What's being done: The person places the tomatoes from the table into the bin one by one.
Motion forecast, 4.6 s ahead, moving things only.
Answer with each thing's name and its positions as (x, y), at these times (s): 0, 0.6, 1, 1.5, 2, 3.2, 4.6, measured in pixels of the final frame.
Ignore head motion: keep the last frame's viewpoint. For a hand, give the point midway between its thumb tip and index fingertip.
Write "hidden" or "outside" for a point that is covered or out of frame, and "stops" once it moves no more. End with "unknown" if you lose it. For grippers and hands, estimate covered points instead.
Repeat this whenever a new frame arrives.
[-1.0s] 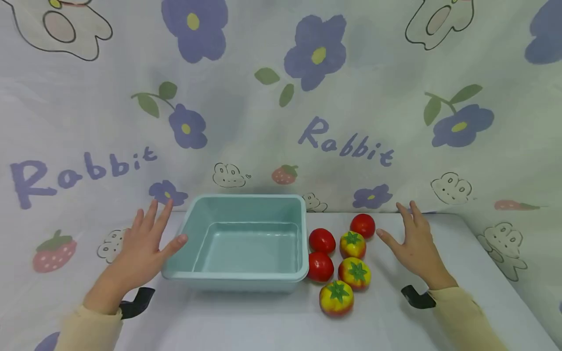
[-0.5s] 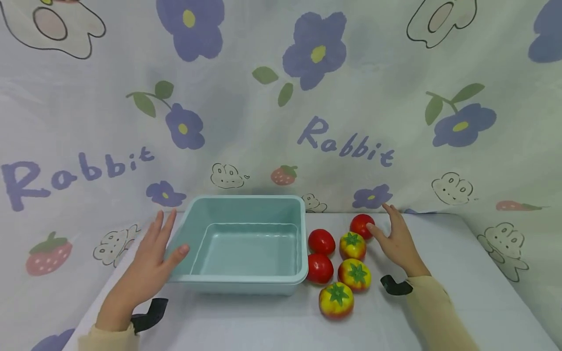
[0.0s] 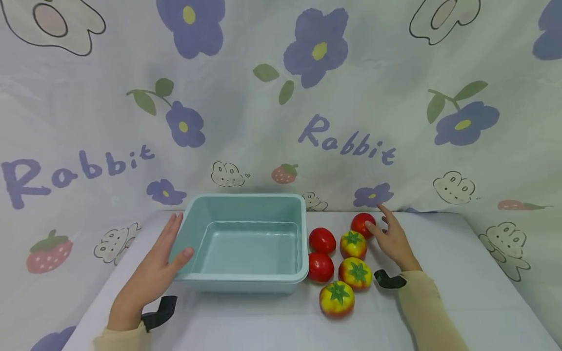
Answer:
red and yellow tomato: (363, 225) (363, 224) (364, 224) (368, 216) (365, 214) (343, 220) (305, 237)
left hand: (175, 231) (179, 239) stops
right hand: (365, 214) (358, 220) (359, 219) (364, 213) (360, 210) (337, 220) (299, 246)

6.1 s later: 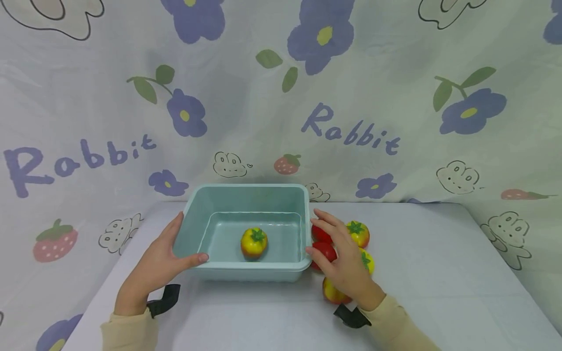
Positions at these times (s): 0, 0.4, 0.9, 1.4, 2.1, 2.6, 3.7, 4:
right hand: (300, 238) (324, 220) (343, 211) (351, 209) (352, 216) (350, 223) stops

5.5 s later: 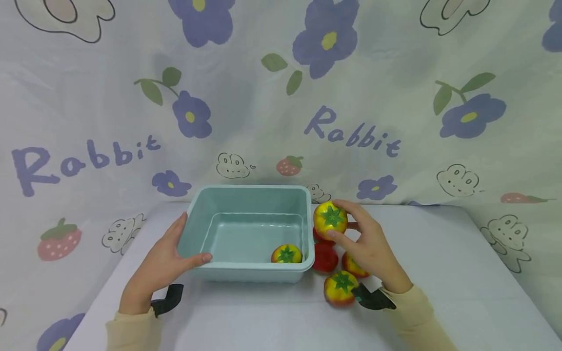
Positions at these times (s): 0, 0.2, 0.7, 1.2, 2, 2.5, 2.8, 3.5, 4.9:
red and yellow tomato: (330, 220) (322, 222) (302, 226) (284, 234) (229, 232) stops
right hand: (321, 219) (311, 220) (291, 228) (271, 240) (264, 242) (287, 240) (304, 240) (338, 244) (350, 253)

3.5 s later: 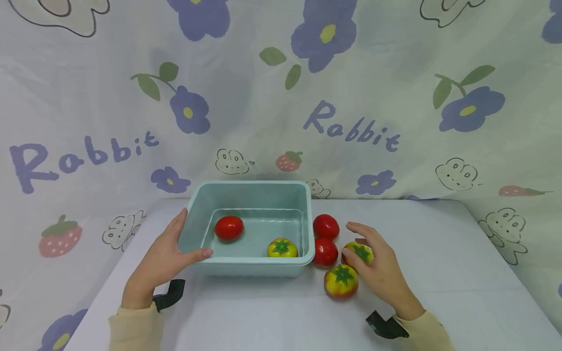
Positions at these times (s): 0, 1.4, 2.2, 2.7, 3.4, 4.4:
red and yellow tomato: (358, 255) (357, 256) (357, 254) (360, 249) (362, 243) (352, 238)
right hand: (337, 239) (349, 247) (347, 253) (351, 248) (355, 242) (346, 237)

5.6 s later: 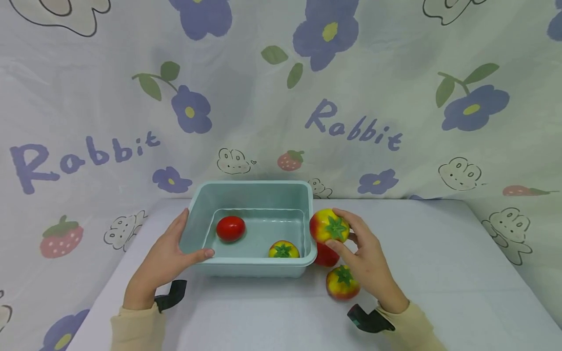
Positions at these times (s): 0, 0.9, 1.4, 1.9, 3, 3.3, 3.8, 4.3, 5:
red and yellow tomato: (329, 227) (299, 232) (283, 235) (273, 236) (264, 234) stops
right hand: (321, 227) (288, 235) (271, 236) (261, 237) (280, 229) (293, 220) (311, 208) (318, 205) (322, 209)

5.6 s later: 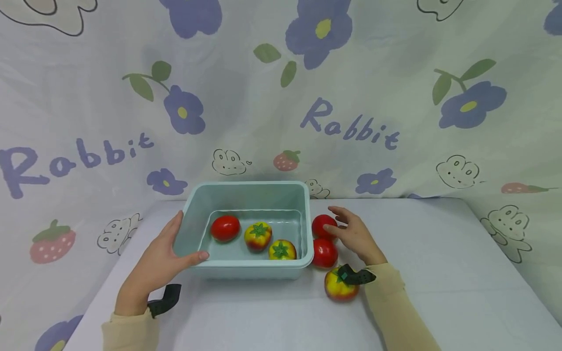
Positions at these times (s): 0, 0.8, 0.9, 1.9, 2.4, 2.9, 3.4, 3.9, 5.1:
red tomato: (324, 226) (326, 226) (326, 226) (327, 221) (327, 213) (327, 207) (319, 204) (307, 203) (284, 216)
right hand: (318, 219) (318, 225) (318, 225) (318, 219) (318, 212) (320, 206) (313, 204) (300, 206) (284, 212)

